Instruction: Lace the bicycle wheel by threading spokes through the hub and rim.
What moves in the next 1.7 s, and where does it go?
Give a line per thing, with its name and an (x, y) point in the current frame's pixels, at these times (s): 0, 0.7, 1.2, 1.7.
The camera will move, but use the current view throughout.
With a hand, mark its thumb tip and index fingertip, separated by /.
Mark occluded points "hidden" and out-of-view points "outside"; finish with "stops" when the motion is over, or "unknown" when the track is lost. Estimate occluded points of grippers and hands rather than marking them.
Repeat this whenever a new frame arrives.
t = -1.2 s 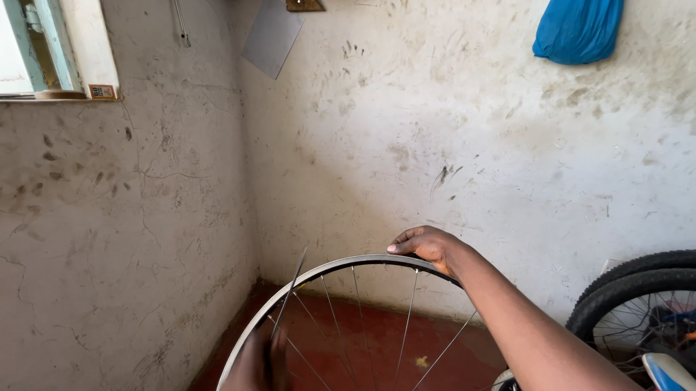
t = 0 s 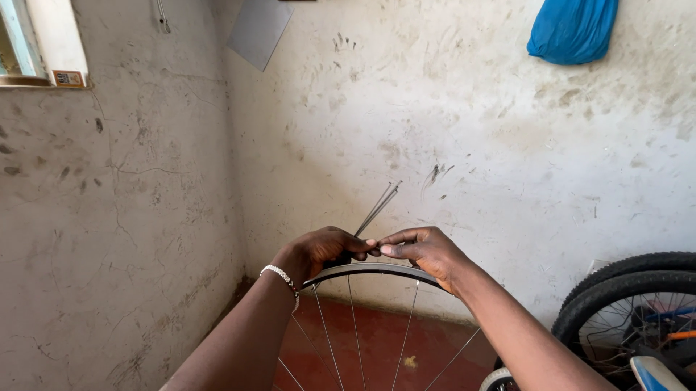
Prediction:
right hand: (376, 251)/(375, 241) (375, 256)/(374, 246) (387, 260)/(379, 257) (390, 264)/(383, 263)

